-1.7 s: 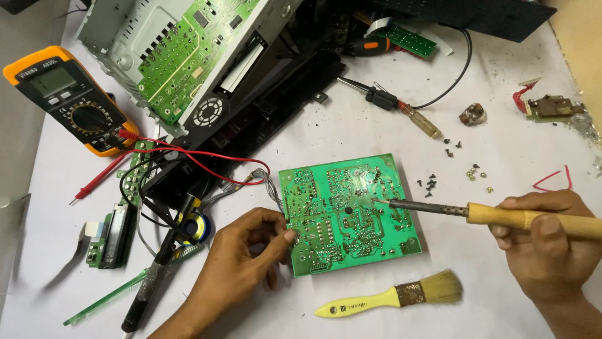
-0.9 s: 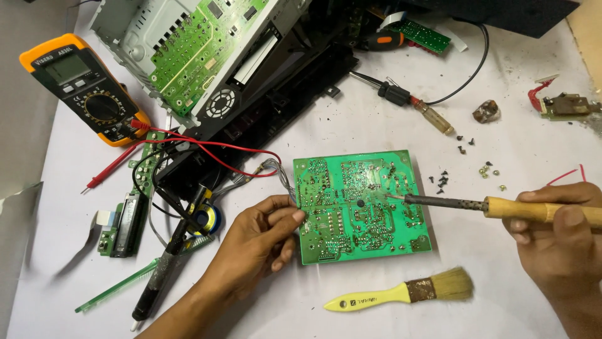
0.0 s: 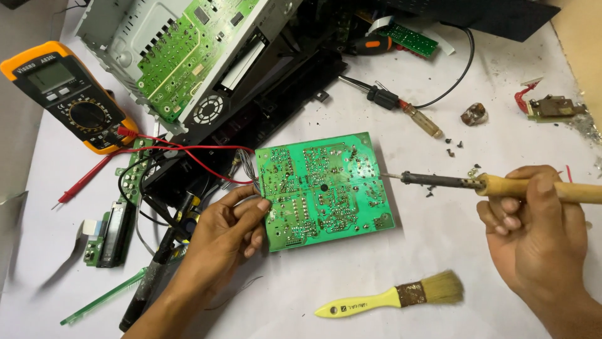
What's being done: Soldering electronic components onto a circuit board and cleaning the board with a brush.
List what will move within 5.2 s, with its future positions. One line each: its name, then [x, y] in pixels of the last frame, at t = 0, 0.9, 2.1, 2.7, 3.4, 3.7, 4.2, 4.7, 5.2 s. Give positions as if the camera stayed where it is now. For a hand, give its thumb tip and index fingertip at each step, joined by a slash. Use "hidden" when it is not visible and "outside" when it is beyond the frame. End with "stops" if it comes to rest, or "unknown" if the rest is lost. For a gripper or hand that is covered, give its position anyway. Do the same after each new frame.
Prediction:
wooden-handled soldering iron: [500, 186] [506, 199] [512, 213] [510, 213] stops
left hand: [266, 204]/[266, 192] [262, 204]/[267, 193] [263, 215]/[256, 192] [263, 214]/[257, 192] [258, 205]/[258, 180] [258, 203]/[260, 182] [253, 192]/[262, 181] [256, 188]/[260, 186] [255, 188]/[256, 170]
right hand: [543, 174]/[517, 182] [536, 186]/[526, 196] [549, 199]/[535, 205] [544, 199]/[530, 205] [543, 201]/[532, 203] [545, 198]/[529, 202] stops

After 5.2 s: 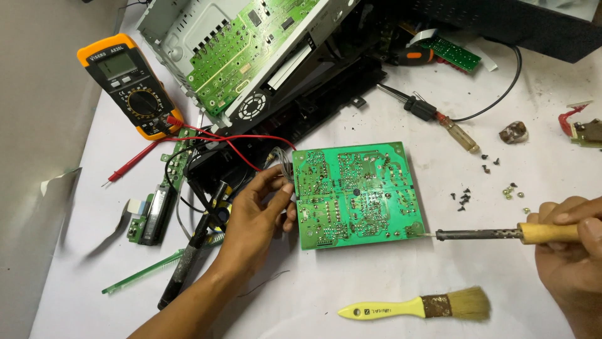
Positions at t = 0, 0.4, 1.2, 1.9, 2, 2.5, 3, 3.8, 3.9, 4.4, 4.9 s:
wooden-handled soldering iron: [543, 234] [543, 236] [549, 217] [544, 211] [545, 210] [546, 210] [550, 211] [554, 220] [554, 219] [552, 220] [513, 226]
left hand: [290, 185]/[291, 168] [288, 183]/[288, 180] [287, 192]/[282, 184] [305, 212]/[291, 195] [305, 213]/[291, 193] [304, 212]/[292, 190] stops
right hand: [583, 223]/[567, 227] [584, 226]/[562, 229] [587, 211]/[575, 216] [581, 202]/[567, 207] [582, 202]/[567, 206] [583, 203]/[567, 207] [587, 204]/[574, 210] [598, 213]/[576, 215] [597, 214]/[578, 215] [597, 215]/[574, 216] [547, 225]/[537, 218]

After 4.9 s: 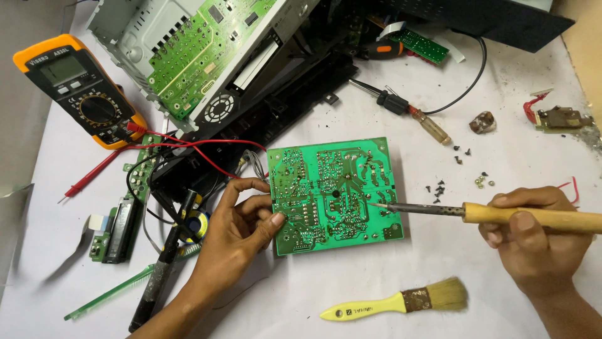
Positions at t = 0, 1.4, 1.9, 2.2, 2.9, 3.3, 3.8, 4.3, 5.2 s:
wooden-handled soldering iron: [485, 215] [468, 213] [469, 213] [468, 213] [468, 213] [470, 213] [469, 213] [486, 210] [482, 216]
right hand: [517, 212]/[507, 206] [492, 209]/[483, 205] [492, 208]/[483, 204] [492, 209]/[483, 205] [493, 208]/[484, 205] [493, 208]/[486, 205] [493, 210]/[485, 205] [521, 206]/[506, 206] [511, 209]/[500, 209]

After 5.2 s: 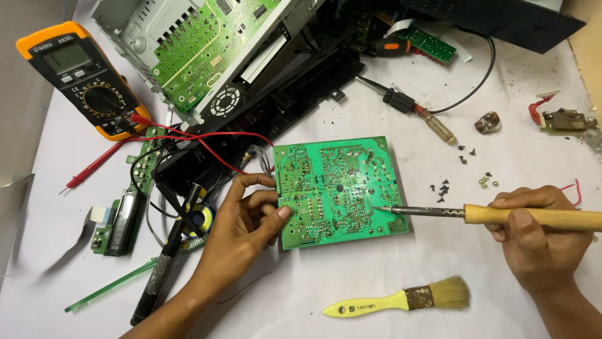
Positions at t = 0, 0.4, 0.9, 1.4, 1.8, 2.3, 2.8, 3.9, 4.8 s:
wooden-handled soldering iron: [486, 216] [491, 213] [476, 212] stops
right hand: [516, 209]/[504, 209] [520, 208]/[510, 206] [503, 211]/[493, 204] stops

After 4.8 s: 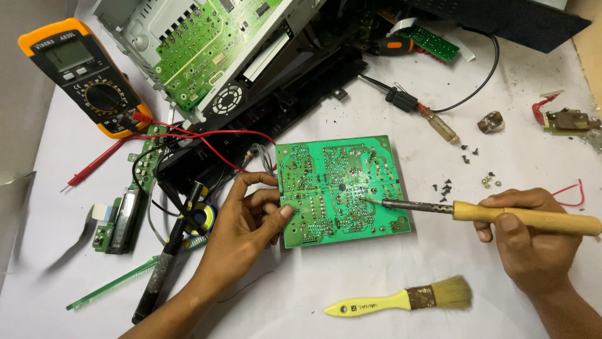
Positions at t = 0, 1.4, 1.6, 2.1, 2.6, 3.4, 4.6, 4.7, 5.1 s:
wooden-handled soldering iron: [476, 213] [523, 199] [520, 203] [482, 215] [475, 215] [473, 215] [485, 210] [483, 210] [478, 213]
right hand: [502, 211]/[492, 204] [560, 193]/[539, 197] [557, 195]/[537, 198] [510, 214]/[501, 207] [499, 212]/[491, 206] [497, 212]/[489, 207] [515, 209]/[503, 205] [513, 210]/[501, 205] [503, 209]/[493, 203]

